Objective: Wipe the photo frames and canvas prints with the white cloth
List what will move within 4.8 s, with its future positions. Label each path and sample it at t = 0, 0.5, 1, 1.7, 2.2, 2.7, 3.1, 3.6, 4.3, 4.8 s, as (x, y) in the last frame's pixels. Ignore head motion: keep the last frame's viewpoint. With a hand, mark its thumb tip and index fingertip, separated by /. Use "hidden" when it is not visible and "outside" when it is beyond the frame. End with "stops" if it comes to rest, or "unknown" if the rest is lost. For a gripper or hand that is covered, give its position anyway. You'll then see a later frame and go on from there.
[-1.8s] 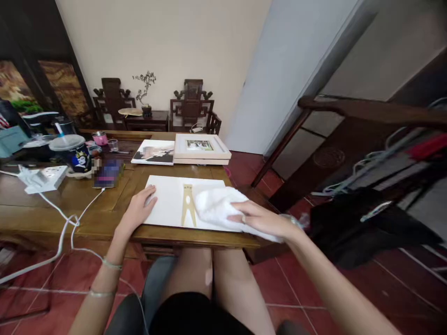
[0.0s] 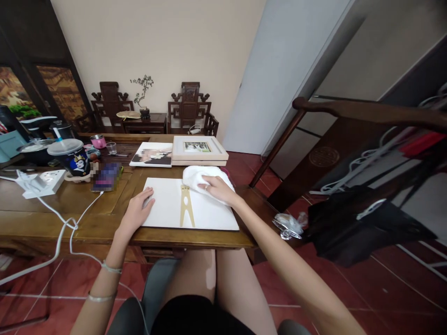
white cloth: (205, 181) (216, 211) (195, 190) (189, 182) (170, 207) (166, 182) (200, 181) (219, 207) (217, 197) (218, 197)
left hand: (155, 199)/(156, 192) (155, 199)/(157, 192) (156, 199)/(157, 192) (153, 195)/(156, 190) (148, 189)/(151, 185) (153, 197)/(157, 192) stops
right hand: (198, 184)/(205, 189) (218, 215)/(218, 218) (184, 206)/(175, 206) (174, 189)/(170, 189) (171, 223)/(178, 229) (152, 179)/(152, 183) (193, 175)/(191, 177) (229, 232)/(221, 235) (225, 221)/(205, 219) (227, 219)/(209, 217)

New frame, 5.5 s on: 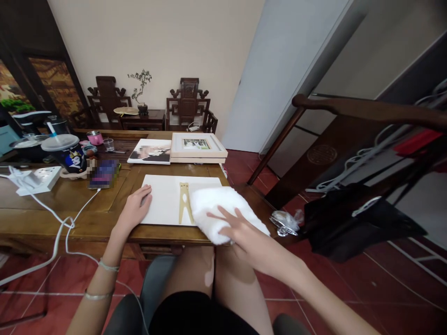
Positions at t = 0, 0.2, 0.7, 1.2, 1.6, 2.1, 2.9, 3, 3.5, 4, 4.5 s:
white cloth: (223, 213) (224, 217) (213, 180) (225, 221) (214, 181) (224, 216) (182, 175) (184, 176) (216, 179) (184, 183) (183, 197)
right hand: (241, 242)/(214, 241) (247, 247)/(219, 248) (214, 194)/(201, 190) (245, 257)/(217, 255) (214, 194)/(201, 190) (227, 246)/(205, 238) (177, 185)/(167, 184) (180, 185)/(170, 184) (214, 189)/(203, 187) (174, 198)/(165, 193) (191, 217)/(175, 214)

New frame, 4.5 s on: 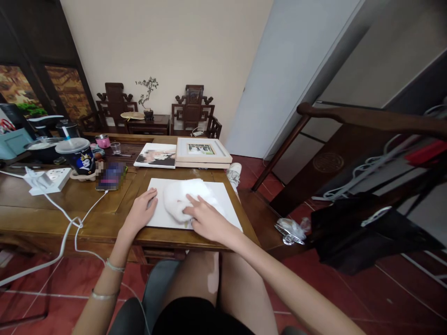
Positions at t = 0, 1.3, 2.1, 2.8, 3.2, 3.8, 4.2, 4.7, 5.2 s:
white cloth: (189, 200) (172, 181) (232, 221) (215, 188) (203, 218) (193, 187) (195, 218) (209, 188) (185, 210)
left hand: (158, 199)/(161, 193) (161, 199)/(162, 192) (161, 200)/(162, 193) (161, 199)/(162, 193) (161, 200)/(162, 193) (161, 200)/(161, 192) (160, 200)/(161, 192) (159, 197)/(161, 193) (153, 192)/(156, 184)
right hand: (197, 221)/(181, 217) (167, 188)/(160, 187) (247, 249)/(223, 247) (209, 201)/(198, 195) (220, 249)/(203, 255) (188, 202)/(177, 199) (213, 246)/(195, 254) (204, 197)/(192, 192) (193, 236)/(177, 236)

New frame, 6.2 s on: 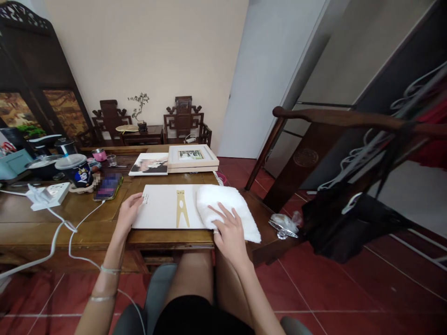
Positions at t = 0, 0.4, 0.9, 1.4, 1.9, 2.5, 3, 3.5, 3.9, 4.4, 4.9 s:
white cloth: (225, 210) (225, 209) (190, 201) (207, 184) (204, 215) (200, 219) (250, 198) (254, 191) (227, 188) (210, 199) (206, 199)
dark wedding canvas print with white back: (182, 206) (178, 202) (169, 200) (174, 167) (195, 187) (185, 196) (175, 200) (168, 201) (146, 210) (140, 212) (136, 209)
left hand: (143, 197)/(142, 195) (131, 190)/(135, 187) (115, 190)/(120, 177) (135, 193)/(135, 172) (156, 200)/(147, 190) (151, 197)/(150, 193) (137, 196)/(139, 193) (137, 199)/(139, 194) (119, 220)/(121, 212) (123, 231)/(121, 228) (126, 226)/(120, 237)
right hand: (219, 231)/(209, 230) (221, 232)/(212, 231) (174, 226)/(170, 222) (188, 191)/(194, 203) (209, 190)/(214, 188) (206, 193)/(209, 190) (248, 196)/(266, 193) (246, 196)/(258, 194) (225, 209)/(224, 213) (203, 213)/(191, 207) (190, 203)/(189, 209)

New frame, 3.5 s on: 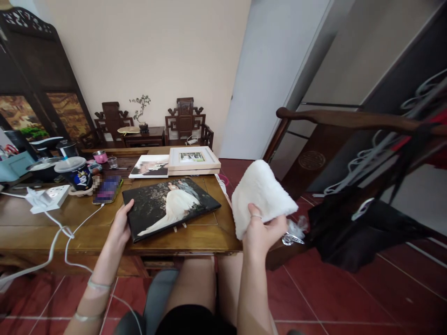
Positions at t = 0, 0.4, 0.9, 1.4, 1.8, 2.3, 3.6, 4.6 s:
white cloth: (260, 197) (231, 193) (212, 204) stops
dark wedding canvas print with white back: (170, 206) (146, 214) (140, 216) (137, 213) (136, 214) (133, 215) (144, 180) (152, 177)
left hand: (137, 203)/(140, 198) (119, 225)/(121, 216) (123, 236)/(121, 233) (126, 231)/(119, 242) (128, 236)/(117, 246) (126, 232)/(115, 239) (151, 181)/(151, 183) (151, 172)/(152, 174)
right hand: (251, 202)/(264, 199) (229, 215)/(228, 220) (206, 218)/(193, 211) (192, 208)/(191, 214) (165, 175)/(163, 174) (158, 175)/(155, 173) (157, 171)/(154, 169) (180, 176)/(179, 167)

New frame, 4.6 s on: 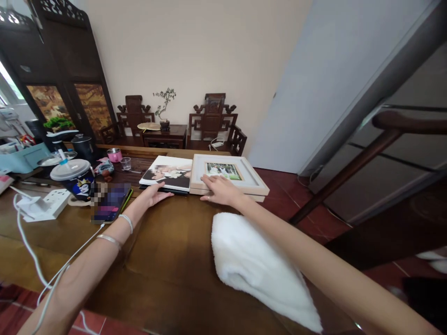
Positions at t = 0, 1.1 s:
left hand: (165, 183)/(166, 185) (202, 172)/(194, 171)
right hand: (202, 194)/(201, 181) (256, 168)/(265, 167)

